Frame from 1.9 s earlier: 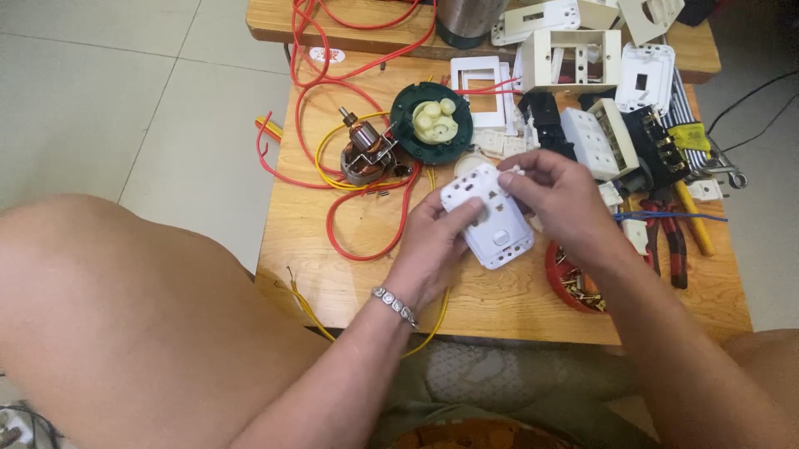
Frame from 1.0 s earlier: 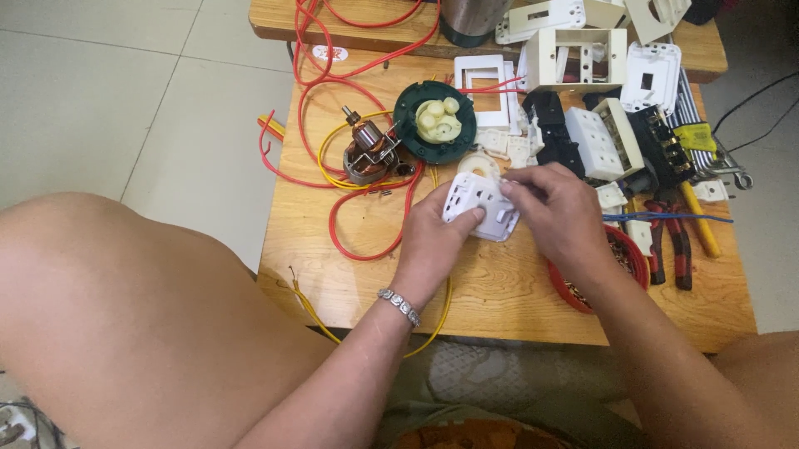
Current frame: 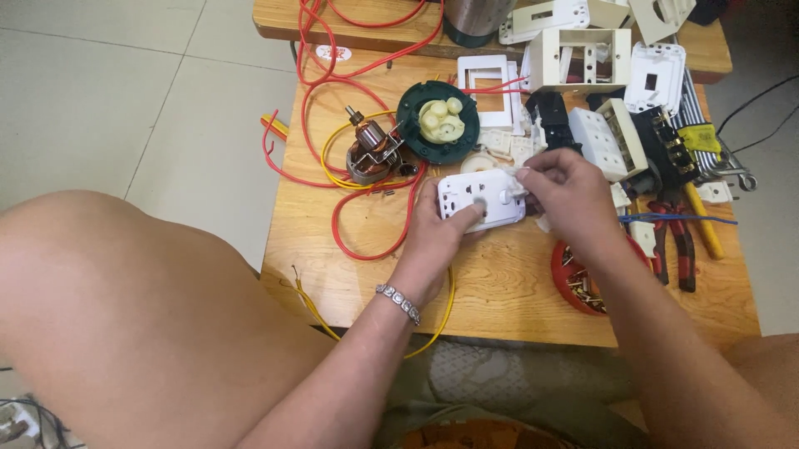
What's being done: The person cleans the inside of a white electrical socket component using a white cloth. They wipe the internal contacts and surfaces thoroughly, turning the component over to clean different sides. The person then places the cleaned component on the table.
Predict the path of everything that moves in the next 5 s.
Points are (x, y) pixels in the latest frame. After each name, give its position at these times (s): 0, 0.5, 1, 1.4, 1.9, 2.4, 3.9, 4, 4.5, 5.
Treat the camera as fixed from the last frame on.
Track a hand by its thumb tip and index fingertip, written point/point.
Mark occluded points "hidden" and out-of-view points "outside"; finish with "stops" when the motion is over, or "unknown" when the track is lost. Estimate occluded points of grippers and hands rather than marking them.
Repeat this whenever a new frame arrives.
small white cloth: (516, 185) (507, 185) (529, 166) (534, 159) (522, 171) (520, 180) (499, 170) (475, 186) (470, 178) (479, 177)
left hand: (483, 206)/(461, 185) (479, 206)/(468, 185) (488, 207)/(476, 185) (488, 208)/(475, 182) (482, 203)/(468, 170) (475, 201)/(458, 165) (458, 179)/(476, 173) (446, 173)/(472, 176) (455, 174)/(475, 169) (449, 177)/(476, 179)
right hand: (525, 174)/(529, 166) (520, 197)/(518, 183) (536, 167)/(533, 158) (536, 159)/(536, 150) (522, 177)/(527, 169) (530, 187)/(526, 178) (495, 174)/(501, 169) (472, 193)/(476, 185) (476, 186)/(481, 179) (480, 182)/(486, 174)

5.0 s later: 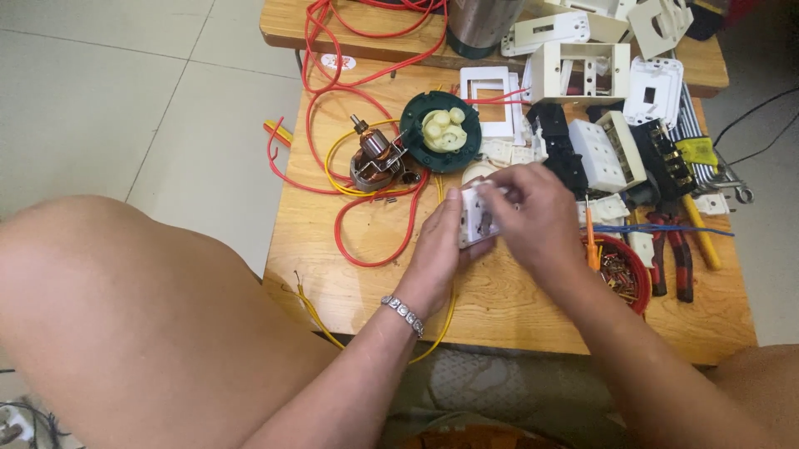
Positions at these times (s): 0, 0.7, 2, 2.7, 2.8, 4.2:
white socket faceplate with switch: (477, 215) (470, 194) (493, 216) (413, 232) (409, 232) (409, 219)
small white cloth: (482, 186) (497, 209) (519, 196) (545, 185) (541, 188) (622, 185)
left hand: (452, 187)/(479, 188) (447, 187)/(450, 171) (468, 205)/(474, 198) (402, 205)/(385, 207) (398, 204)/(377, 205) (424, 263)/(424, 203)
right hand: (482, 192)/(489, 184) (494, 213)/(499, 207) (515, 199)/(521, 196) (550, 186)/(555, 183) (545, 190)/(550, 187) (621, 174)/(629, 168)

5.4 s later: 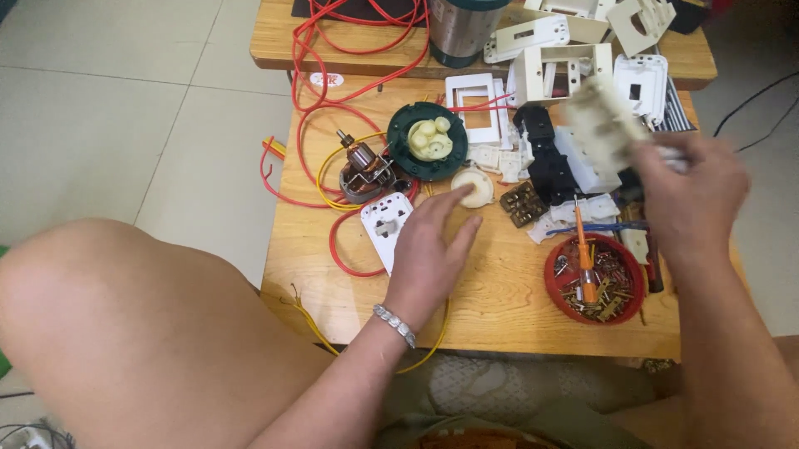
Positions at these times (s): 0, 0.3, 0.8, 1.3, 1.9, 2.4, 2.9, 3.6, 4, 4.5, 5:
small white cloth: (672, 158) (556, 233) (551, 210) (524, 189) (461, 226) (458, 228) (459, 228) (459, 228) (504, 190) (507, 187) (503, 208)
cream socket block with contacts: (604, 127) (498, 224) (495, 228) (488, 214) (501, 200) (511, 197) (472, 222) (501, 198) (481, 214) (482, 212) (482, 226)
left hand: (477, 222)/(469, 187) (488, 260)/(470, 163) (465, 238)/(461, 213) (461, 244)/(458, 218) (463, 246)/(456, 225) (461, 244)/(456, 225) (464, 245)/(458, 224) (459, 244)/(455, 225) (465, 245)/(457, 222) (462, 243)/(457, 222) (472, 254)/(466, 216)
right hand: (641, 148)/(654, 147) (543, 219)/(535, 227) (541, 219)/(536, 199) (531, 196)/(532, 181) (473, 226)/(472, 219) (465, 229)/(466, 224) (489, 209)/(493, 206) (472, 225)/(472, 221) (510, 193)/(514, 191) (514, 194)/(518, 190) (509, 213)/(509, 207)

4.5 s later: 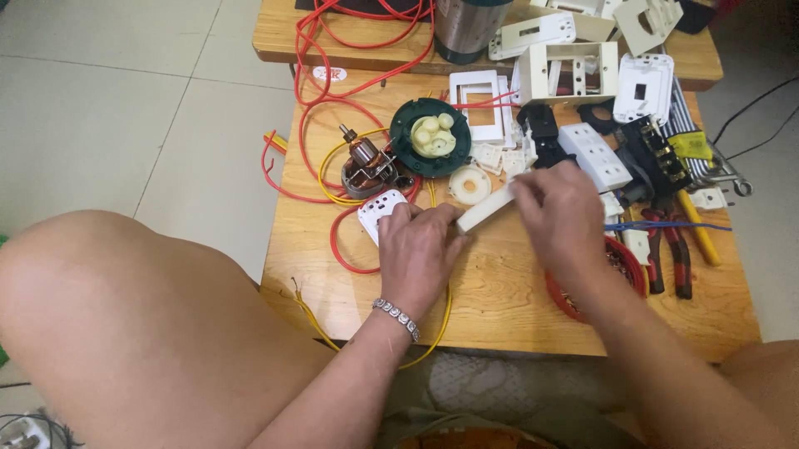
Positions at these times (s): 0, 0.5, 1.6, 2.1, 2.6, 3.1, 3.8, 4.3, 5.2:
small white cloth: (512, 182) (506, 203) (492, 192) (478, 194) (481, 195) (481, 207) (486, 213) (486, 220) (474, 186)
cream socket block with contacts: (487, 207) (488, 221) (478, 209) (474, 210) (472, 208) (468, 209) (471, 206) (474, 210) (466, 206)
left hand: (464, 238)/(460, 216) (475, 249)/(470, 210) (473, 239)/(471, 163) (470, 235)/(468, 163) (472, 235)/(456, 170) (468, 231)/(449, 171) (469, 228)/(451, 169) (471, 233)/(451, 173) (471, 231)/(456, 169)
right hand: (519, 189)/(523, 185) (513, 208)/(512, 202) (492, 197)/(495, 193) (480, 197)/(483, 192) (483, 193)/(484, 183) (481, 211)/(481, 204) (492, 202)/(491, 199) (485, 228)/(484, 213) (467, 190)/(470, 183)

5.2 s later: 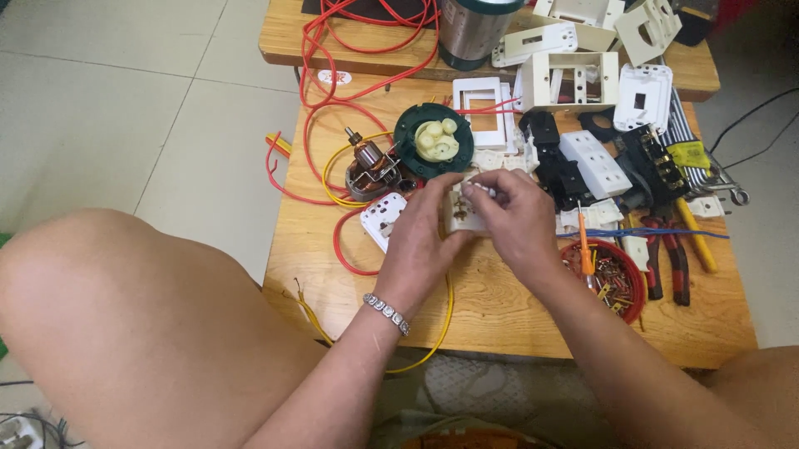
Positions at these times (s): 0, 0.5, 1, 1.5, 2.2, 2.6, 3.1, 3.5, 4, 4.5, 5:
small white cloth: (476, 190) (484, 185) (487, 191) (535, 181) (546, 178) (547, 179) (493, 206) (488, 189) (480, 174) (517, 200) (482, 179)
cream socket block with contacts: (468, 208) (473, 202) (471, 207) (451, 196) (477, 202) (478, 196) (489, 208) (490, 212) (490, 208) (481, 201) (481, 206)
left hand: (473, 233)/(458, 172) (476, 228)/(463, 165) (487, 233)/(476, 153) (478, 211)/(452, 144) (503, 229)/(471, 164) (497, 224)/(464, 167) (506, 239)/(482, 179) (508, 240)/(481, 182) (505, 238)/(475, 180) (500, 233)/(470, 175) (496, 236)/(472, 180)
right hand: (468, 193)/(471, 187) (483, 186)/(488, 181) (491, 179)/(488, 174) (529, 192)/(537, 169) (540, 186)/(547, 169) (542, 187)/(549, 172) (496, 212)/(500, 200) (488, 196)/(496, 186) (485, 180)/(490, 172) (522, 207)/(527, 199) (486, 179)/(486, 173)

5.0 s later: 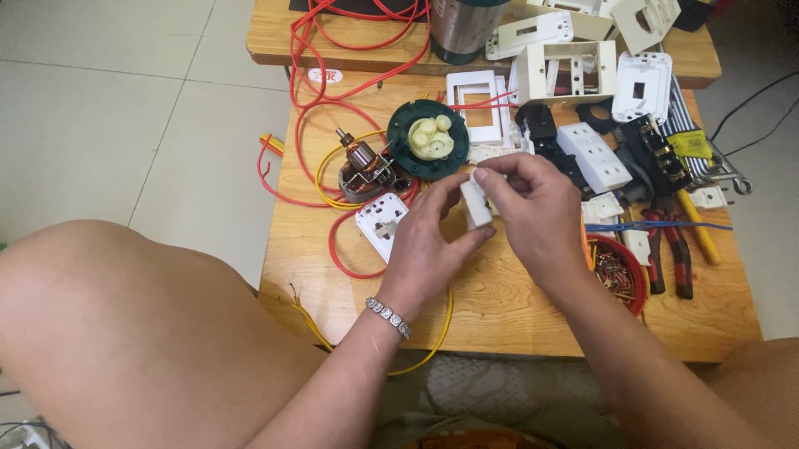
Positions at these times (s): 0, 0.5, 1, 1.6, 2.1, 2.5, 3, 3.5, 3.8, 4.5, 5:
small white cloth: (477, 176) (476, 183) (474, 192) (477, 196) (459, 194) (468, 182) (494, 194) (480, 199) (487, 209) (490, 231) (479, 215)
left hand: (493, 234)/(467, 177) (483, 235)/(461, 173) (477, 244)/(458, 181) (472, 247)/(460, 181) (473, 240)/(460, 179) (484, 234)/(457, 187) (483, 243)/(463, 189) (479, 239)/(460, 188) (482, 231)/(462, 177) (477, 240)/(461, 185) (470, 243)/(463, 186)
right hand: (481, 175)/(481, 170) (479, 182)/(478, 181) (478, 188)/(473, 181) (478, 191)/(481, 187) (465, 195)/(465, 191) (473, 179)/(472, 174) (504, 186)/(495, 187) (475, 213)/(474, 190) (489, 210)/(486, 200) (493, 231)/(495, 221) (483, 213)/(481, 206)

